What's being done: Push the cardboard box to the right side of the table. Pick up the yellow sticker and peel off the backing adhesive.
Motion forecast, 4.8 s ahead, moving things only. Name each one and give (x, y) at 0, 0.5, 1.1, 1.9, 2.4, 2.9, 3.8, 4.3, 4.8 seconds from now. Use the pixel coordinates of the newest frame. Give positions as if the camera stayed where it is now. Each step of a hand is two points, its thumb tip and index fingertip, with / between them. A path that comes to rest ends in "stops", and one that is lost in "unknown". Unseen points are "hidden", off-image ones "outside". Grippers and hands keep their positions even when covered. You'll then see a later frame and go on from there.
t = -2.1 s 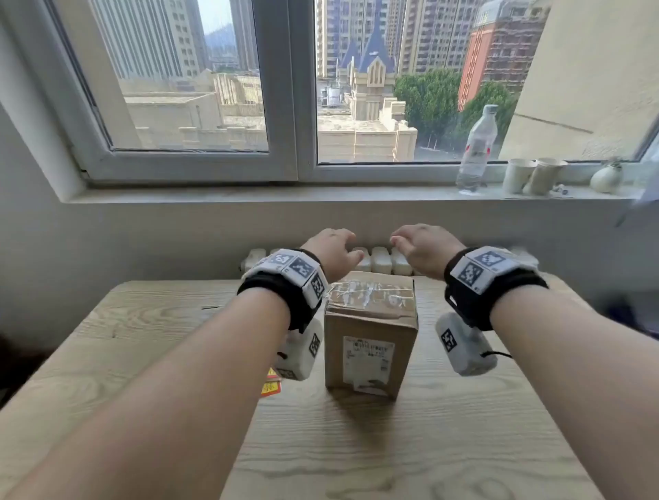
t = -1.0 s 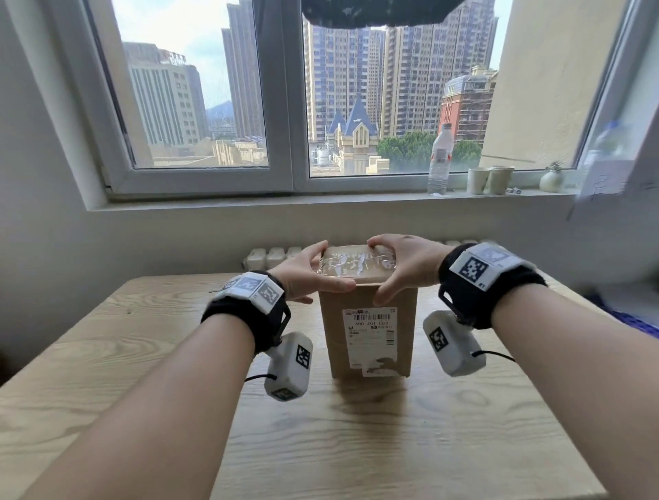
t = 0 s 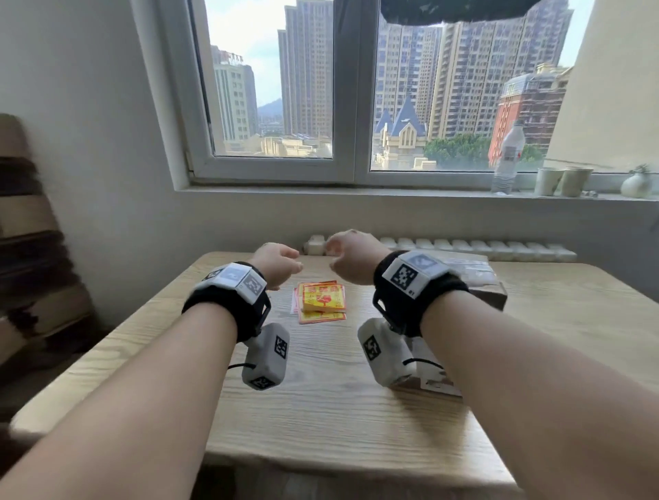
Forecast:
yellow fragile sticker: (323, 297) (323, 297) (314, 295) (307, 260) (323, 248) (315, 267) (310, 313) (322, 298) (325, 312)
white backing paper: hidden hidden hidden hidden hidden hidden hidden (300, 301) (277, 336)
left hand: (302, 266)/(301, 255) (282, 302)/(286, 294) (296, 288)/(302, 295) (290, 288)/(286, 278) (295, 279)/(299, 281) (292, 280)/(295, 284) (312, 285)/(313, 286) (300, 287)/(302, 288) (254, 324)/(266, 323)
right hand: (334, 258)/(324, 248) (307, 314)/(309, 312) (311, 300)/(306, 294) (332, 273)/(315, 263) (338, 270)/(326, 257) (332, 278)/(323, 260) (303, 289)/(310, 291) (323, 290)/(318, 295) (339, 294)/(332, 300)

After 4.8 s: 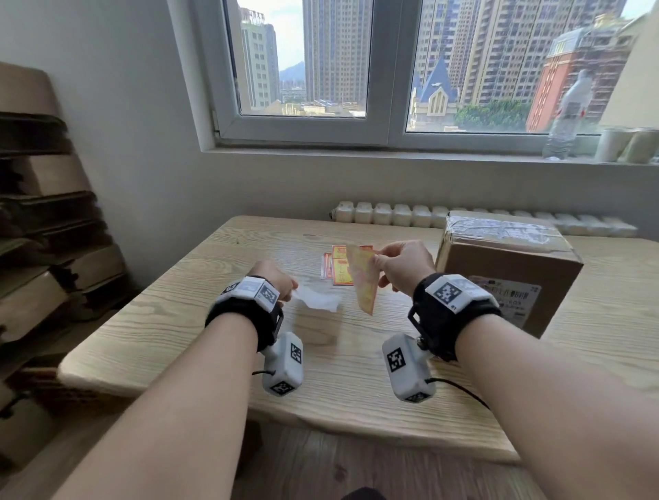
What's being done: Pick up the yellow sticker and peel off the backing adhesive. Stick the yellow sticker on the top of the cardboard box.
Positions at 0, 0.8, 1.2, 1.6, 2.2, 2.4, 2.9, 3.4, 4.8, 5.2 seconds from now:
cardboard box: (505, 276) (505, 276) (505, 276) (505, 276) (505, 276) (505, 276) (505, 276) (505, 276) (505, 276) (499, 294)
yellow fragile sticker: (362, 276) (346, 260) (341, 208) (433, 182) (510, 212) (514, 217) (512, 225) (508, 230) (491, 232) (502, 230)
left hand: (286, 287)/(299, 286) (332, 255)/(336, 262) (319, 217)/(318, 212) (410, 203)/(403, 191) (484, 227)/(471, 214) (492, 228)/(481, 216) (494, 232)/(479, 217) (480, 245)/(452, 222) (506, 230)/(453, 235) (461, 224)/(468, 244)
right hand: (378, 258)/(372, 264) (343, 257)/(346, 257) (375, 217)/(371, 215) (471, 198)/(471, 195) (538, 230)/(542, 222) (543, 227)/(547, 222) (535, 237)/(539, 231) (530, 249)/(540, 234) (512, 222)/(525, 216) (552, 217)/(546, 232)

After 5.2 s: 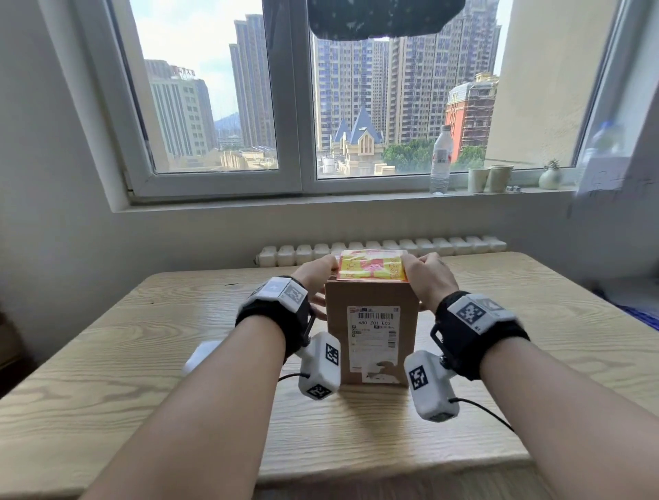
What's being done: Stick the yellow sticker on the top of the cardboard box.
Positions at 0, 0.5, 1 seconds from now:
cardboard box: (372, 322) (374, 245) (369, 250)
yellow fragile sticker: (371, 266) (373, 223) (368, 231)
left hand: (338, 264)/(345, 281) (346, 223)/(353, 237) (343, 231)/(347, 245)
right hand: (401, 251)/(408, 263) (398, 221)/(394, 229) (391, 230)/(396, 232)

